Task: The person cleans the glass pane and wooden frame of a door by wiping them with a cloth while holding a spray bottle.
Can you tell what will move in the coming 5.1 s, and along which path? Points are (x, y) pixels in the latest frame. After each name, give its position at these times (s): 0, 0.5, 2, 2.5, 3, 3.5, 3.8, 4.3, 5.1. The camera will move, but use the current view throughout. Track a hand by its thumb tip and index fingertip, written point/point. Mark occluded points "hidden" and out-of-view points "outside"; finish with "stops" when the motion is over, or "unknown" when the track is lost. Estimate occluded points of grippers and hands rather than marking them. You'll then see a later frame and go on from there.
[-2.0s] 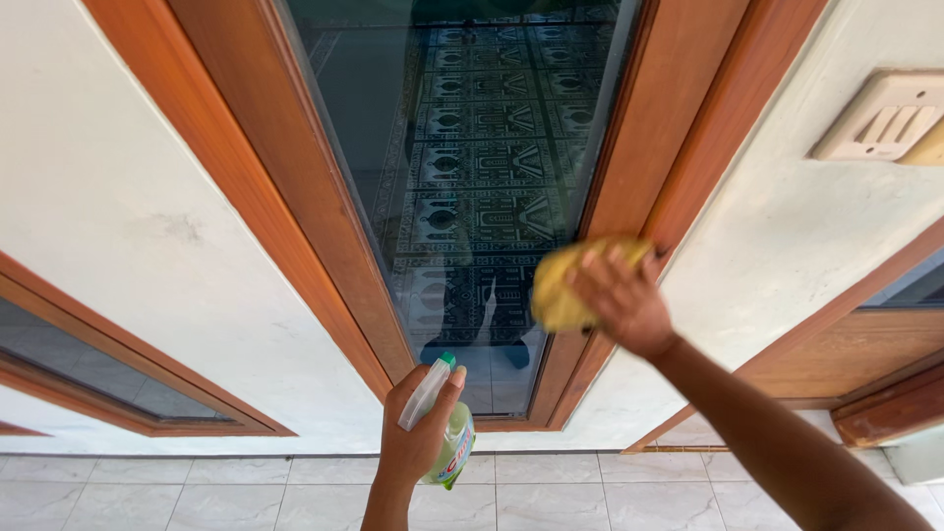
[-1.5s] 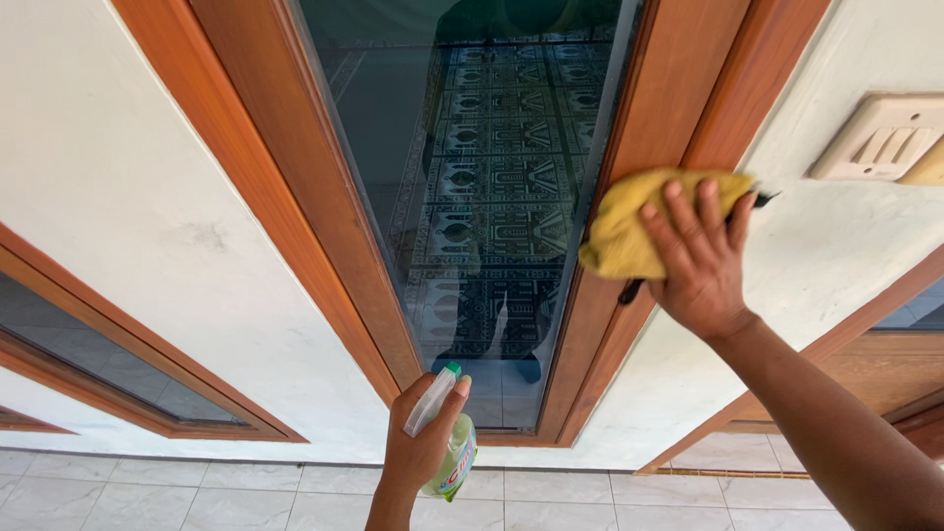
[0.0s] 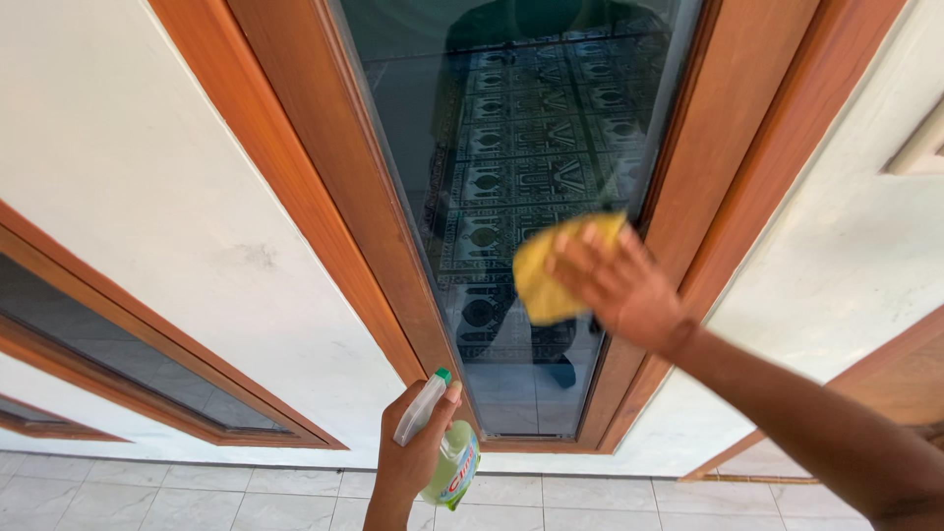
yellow cleaning cloth: (563, 265) (504, 365) (332, 120) (387, 288) (410, 324) (409, 319) (452, 302) (499, 334) (509, 330)
clear spray bottle with green nozzle: (447, 445) (370, 425) (288, 420) (242, 414) (227, 416) (247, 422) (299, 422) (362, 426) (338, 363)
left hand: (456, 388)/(458, 408) (387, 373)/(388, 396) (306, 370)/(310, 395) (265, 371)/(267, 390) (254, 377)/(253, 398) (272, 380)/(273, 400) (323, 375)/(322, 399) (383, 376)/(384, 400) (357, 319)/(367, 330)
right hand: (599, 291)/(552, 270) (537, 370)/(488, 356) (346, 169)/(314, 110) (390, 308)/(374, 279) (409, 340)/(404, 312) (414, 340)/(396, 313) (472, 318)/(445, 296) (511, 348)/(497, 323) (492, 346)/(517, 316)

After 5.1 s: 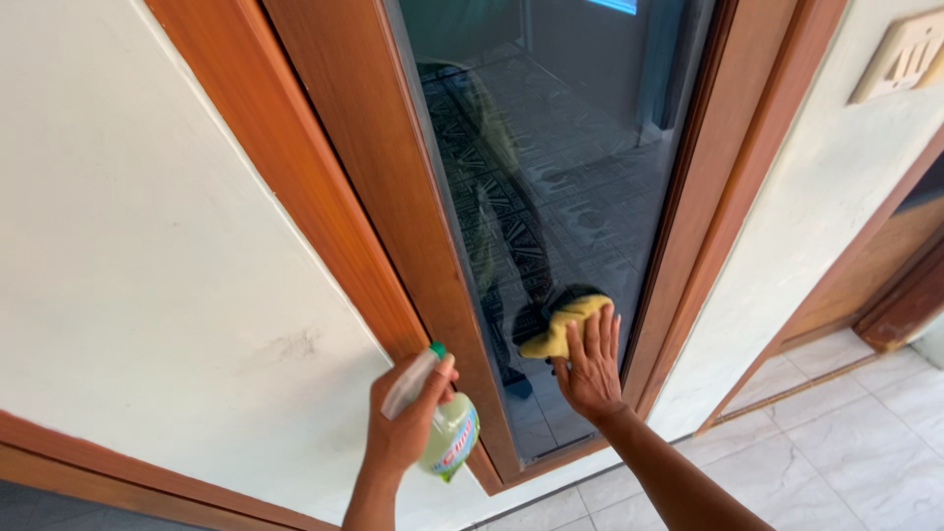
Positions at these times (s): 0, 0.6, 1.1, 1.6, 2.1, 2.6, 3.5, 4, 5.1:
yellow cleaning cloth: (568, 326) (610, 183) (616, 186) (626, 327) (695, 62) (639, 276) (685, 178) (616, 320) (550, 278)
clear spray bottle with green nozzle: (444, 419) (391, 394) (393, 388) (410, 394) (416, 385) (418, 387) (416, 390) (414, 402) (391, 462)
left hand: (450, 363)/(456, 373) (404, 339)/(414, 351) (402, 335)/(414, 348) (417, 337)/(426, 346) (423, 333)/(432, 344) (425, 338)/(434, 348) (426, 336)/(435, 349) (418, 346)/(429, 356) (400, 400)/(411, 411)
right hand: (554, 348)/(574, 310) (573, 207)/(639, 173) (577, 207)/(634, 178) (614, 331)/(637, 311) (660, 110)/(717, 63) (620, 294)/(655, 262) (666, 217)/(704, 168) (607, 333)/(630, 304) (533, 304)/(556, 277)

